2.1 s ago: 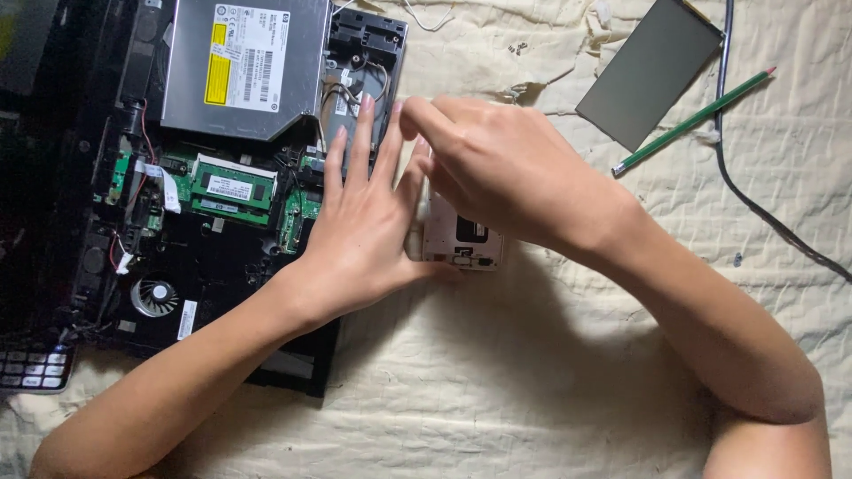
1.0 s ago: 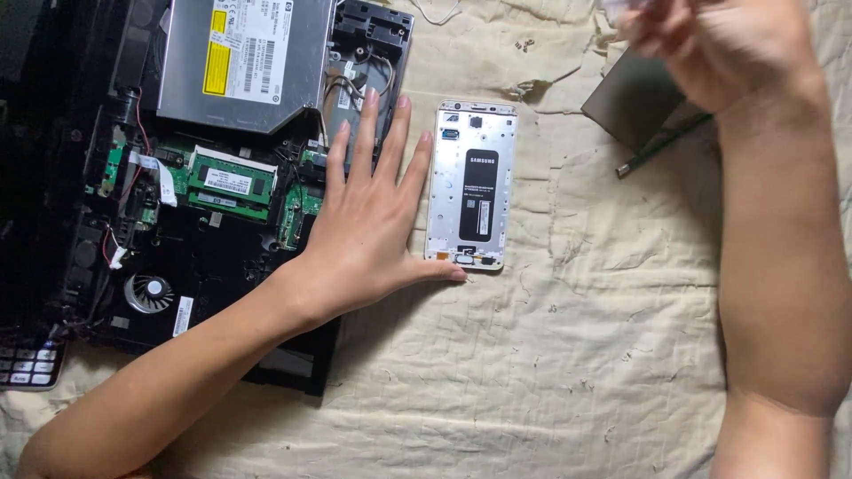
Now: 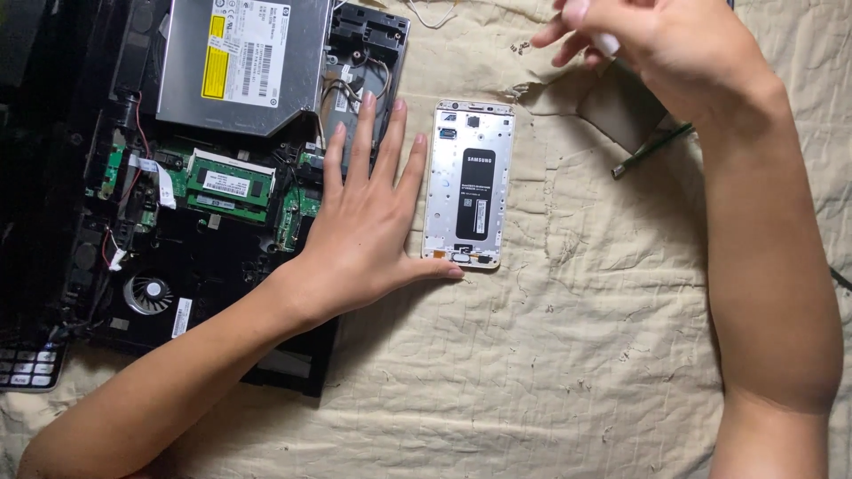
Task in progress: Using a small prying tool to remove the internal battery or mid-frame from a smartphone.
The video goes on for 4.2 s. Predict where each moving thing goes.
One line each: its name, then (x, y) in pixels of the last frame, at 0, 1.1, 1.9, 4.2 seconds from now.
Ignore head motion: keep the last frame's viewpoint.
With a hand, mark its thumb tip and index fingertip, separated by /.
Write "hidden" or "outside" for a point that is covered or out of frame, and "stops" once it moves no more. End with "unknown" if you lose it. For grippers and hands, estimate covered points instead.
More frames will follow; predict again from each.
small white-handled screwdriver: (606, 43) hidden (548, 38) hidden
right hand: (561, 7)/(554, 33) (542, 23)/(558, 22) (532, 43)/(534, 39) (585, 24)/(588, 61)

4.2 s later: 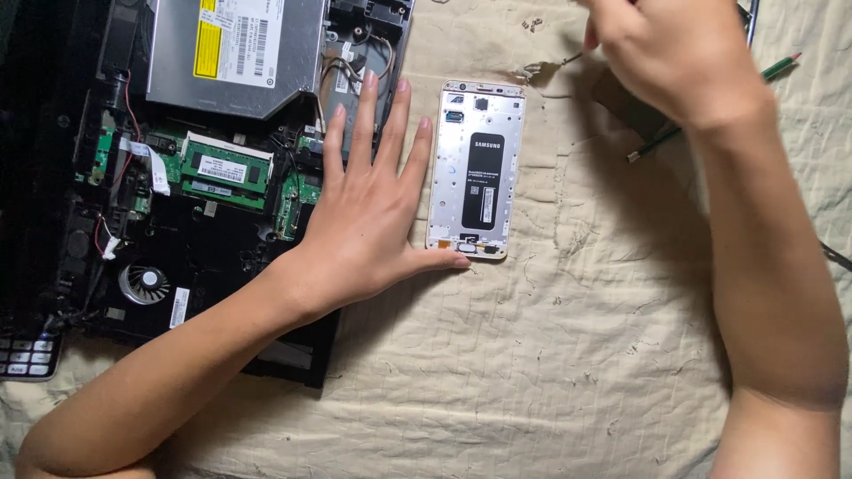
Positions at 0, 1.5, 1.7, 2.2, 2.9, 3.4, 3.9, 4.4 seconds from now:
right hand: outside/(606, 38) (516, 218)/(560, 233) (514, 214)/(559, 230) (518, 231)/(549, 236) (531, 221)/(538, 214) (523, 207)/(528, 221) (505, 215)/(500, 198) (502, 221)/(521, 210)

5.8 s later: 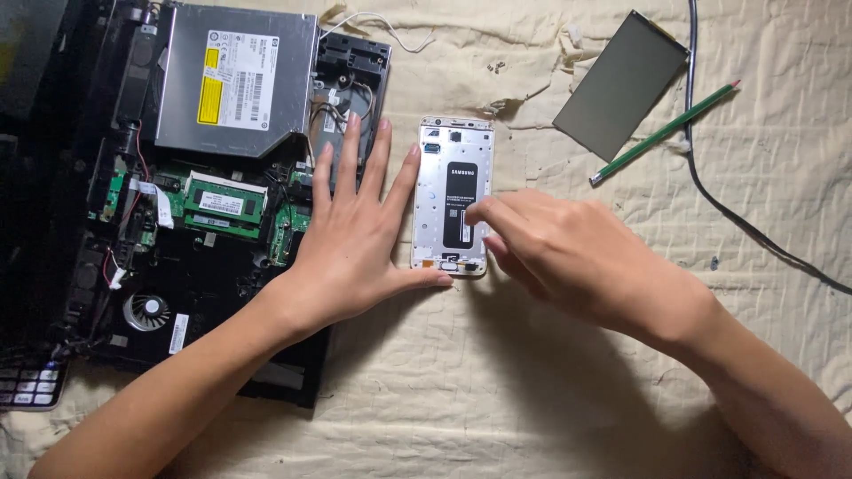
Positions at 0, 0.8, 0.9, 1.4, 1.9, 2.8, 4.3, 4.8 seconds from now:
right hand: (493, 242)/(487, 226) (488, 239)/(498, 236) (496, 248)/(492, 229) (498, 245)/(491, 226) (485, 237)/(485, 206) (496, 247)/(495, 238) (502, 32)/(547, 50) unknown

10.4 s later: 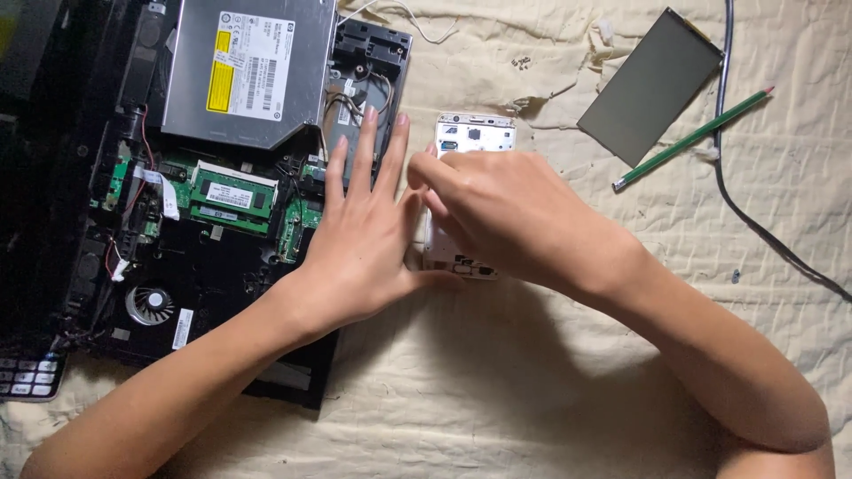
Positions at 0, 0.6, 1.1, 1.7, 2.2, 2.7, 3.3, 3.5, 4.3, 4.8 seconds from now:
small white-handled screwdriver: hidden hidden hidden (480, 195) (460, 200) (429, 204) (423, 203) (423, 202) (426, 199) (419, 202)
left hand: (468, 283)/(439, 147) (470, 285)/(432, 135) (471, 288)/(437, 140) (473, 286)/(437, 139) (467, 284)/(436, 139) (459, 276)/(430, 137) (460, 276)/(425, 138) (456, 276)/(419, 136) (397, 424)/(456, 377) outside
right hand: (429, 204)/(435, 190) (425, 200)/(442, 191) (450, 204)/(416, 172) (470, 201)/(489, 198) (452, 205)/(445, 193) (454, 206)/(454, 197) (440, 211)/(442, 202) (445, 195)/(442, 185) (466, 194)/(464, 209) (457, 198)/(449, 199)

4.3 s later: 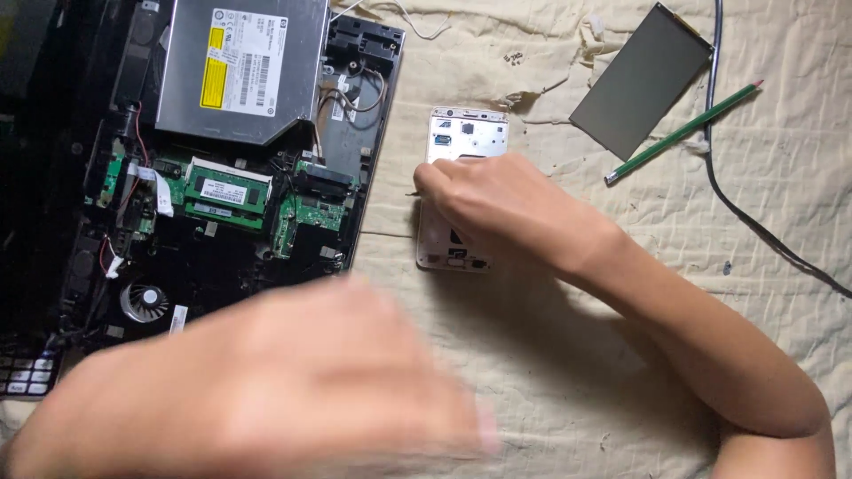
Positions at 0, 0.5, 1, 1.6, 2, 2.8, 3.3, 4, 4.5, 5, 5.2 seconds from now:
opened Samsung smartphone: (462, 190) (462, 190) (464, 193) (430, 200) (437, 197) (441, 201) stops
small white-handled screwdriver: (418, 194) (411, 198) (409, 198) (407, 197) (406, 197) (400, 202) stops
left hand: (386, 413)/(445, 367) outside unknown
right hand: (457, 190)/(456, 204) (449, 193)/(440, 195) (434, 177)/(437, 191) (431, 159)/(440, 172) (412, 197)/(421, 199) (404, 187)/(406, 200) (434, 197)/(420, 203) (401, 196)/(413, 210) (439, 208)/(423, 213) (430, 206)/(422, 215) (436, 201)/(427, 215)

